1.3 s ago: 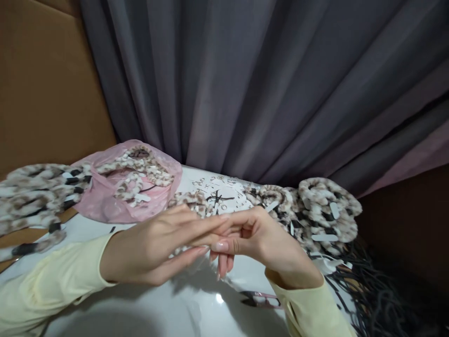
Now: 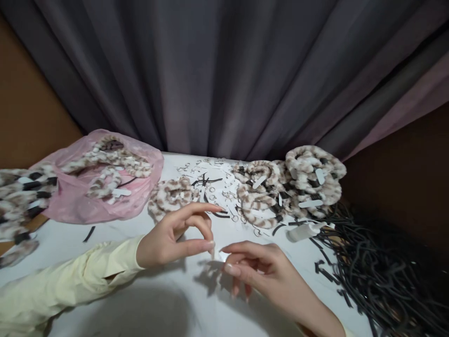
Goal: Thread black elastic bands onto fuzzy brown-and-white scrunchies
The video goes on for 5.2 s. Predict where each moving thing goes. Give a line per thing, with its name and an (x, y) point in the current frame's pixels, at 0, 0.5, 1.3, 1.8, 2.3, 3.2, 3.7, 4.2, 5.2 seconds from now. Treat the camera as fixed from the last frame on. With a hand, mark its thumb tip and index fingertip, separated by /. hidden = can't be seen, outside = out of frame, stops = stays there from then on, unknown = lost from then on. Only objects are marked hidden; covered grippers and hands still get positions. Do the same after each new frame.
left hand: (209, 242)/(220, 208) (204, 250)/(217, 211) (204, 247)/(216, 215) (204, 248)/(217, 212) (205, 249)/(216, 216) (208, 243)/(218, 208) (205, 246)/(213, 210) (206, 247)/(214, 213) (207, 250)/(218, 219)
right hand: (227, 265)/(219, 257) (221, 256)/(199, 254) (222, 250)/(200, 263) (222, 250)/(201, 265) (219, 247)/(199, 267) (226, 239)/(204, 255) (223, 242)/(200, 254) (221, 243)/(200, 253) (217, 248)/(216, 273)

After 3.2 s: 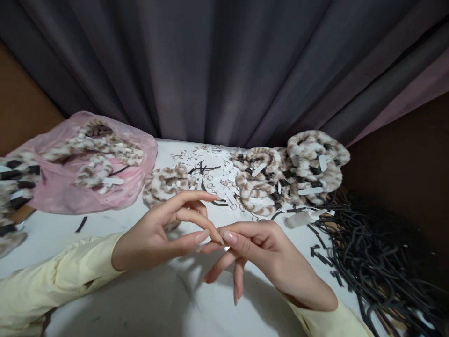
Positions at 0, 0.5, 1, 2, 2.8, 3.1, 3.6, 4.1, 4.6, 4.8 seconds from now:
left hand: (204, 235)/(216, 198) (202, 238)/(210, 200) (203, 240)/(212, 203) (204, 242)/(216, 210) stops
right hand: (225, 232)/(201, 249) (221, 236)/(196, 248) (219, 237)/(195, 247) (215, 240)/(214, 266) (214, 245)/(215, 267) (214, 244)/(214, 265) (225, 253)/(219, 263) (222, 248)/(218, 265) (223, 253)/(217, 267) (218, 247)/(218, 267)

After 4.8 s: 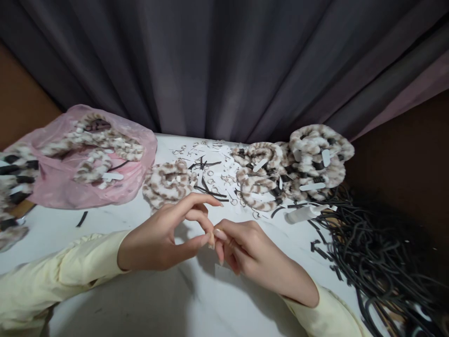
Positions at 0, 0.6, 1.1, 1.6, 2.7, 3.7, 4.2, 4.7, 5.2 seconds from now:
left hand: (207, 237)/(218, 205) (208, 233)/(217, 202) (207, 232)/(217, 202) (206, 233)/(217, 203) (223, 223)/(239, 190) (255, 223)/(279, 168) (252, 218)/(287, 179) (256, 212)/(290, 181) (255, 219)/(290, 184)
right hand: (221, 241)/(221, 260) (219, 241)/(218, 259) (218, 230)/(220, 258) (219, 240)/(219, 259) (241, 236)/(241, 253) (292, 232)/(265, 226) (296, 224)/(269, 236) (281, 222)/(257, 242) (282, 219)/(262, 240)

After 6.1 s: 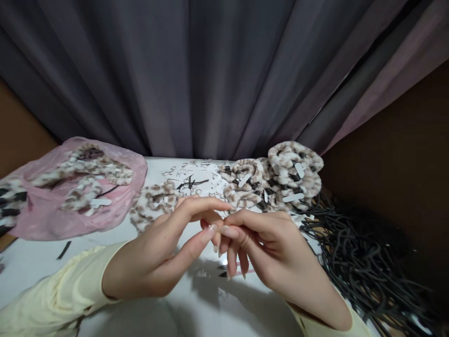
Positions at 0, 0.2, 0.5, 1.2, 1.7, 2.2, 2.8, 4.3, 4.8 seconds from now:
left hand: (205, 232)/(227, 205) (206, 230)/(227, 201) (205, 231)/(220, 192) (206, 230)/(226, 201) (206, 229)/(235, 207) (205, 227)/(231, 199) (203, 230)/(226, 199) stops
right hand: (223, 228)/(218, 251) (226, 225)/(218, 247) (237, 234)/(213, 230) (252, 244)/(226, 253) (248, 248)/(218, 239) (242, 247)/(219, 239) (245, 243)/(219, 241) (243, 245)/(227, 246) (243, 242)/(226, 252)

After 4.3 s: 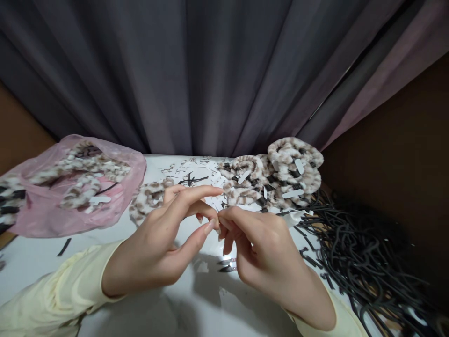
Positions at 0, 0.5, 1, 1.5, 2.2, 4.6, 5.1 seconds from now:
left hand: (205, 223)/(222, 190) (205, 227)/(223, 191) (205, 225)/(220, 191) (215, 227)/(224, 191) (206, 224)/(216, 184) unknown
right hand: (242, 240)/(226, 242) (242, 237)/(224, 247) (237, 236)/(224, 244) (235, 225)/(222, 238) (231, 224)/(205, 219) (228, 231)/(203, 235) (209, 244)/(190, 238)

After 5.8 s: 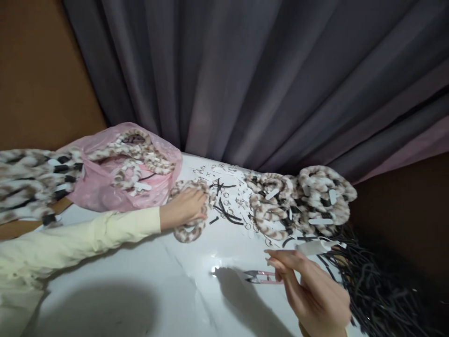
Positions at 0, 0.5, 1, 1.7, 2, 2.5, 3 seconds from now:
fuzzy brown-and-white scrunchie: (192, 195) (212, 230) (223, 271) (215, 277) (213, 280) (212, 283) (208, 274)
left hand: (211, 218)/(205, 212) (213, 224)/(212, 238) (232, 260)/(226, 274) (236, 253)/(225, 265) (238, 254)/(229, 266) (237, 257)/(228, 271) (237, 255)/(222, 263)
right hand: (278, 263)/(270, 263) (243, 284)/(248, 249) (244, 269)/(243, 261) (242, 264)/(239, 259) (243, 265)/(236, 257) (243, 267)/(235, 269) (231, 265)/(232, 266)

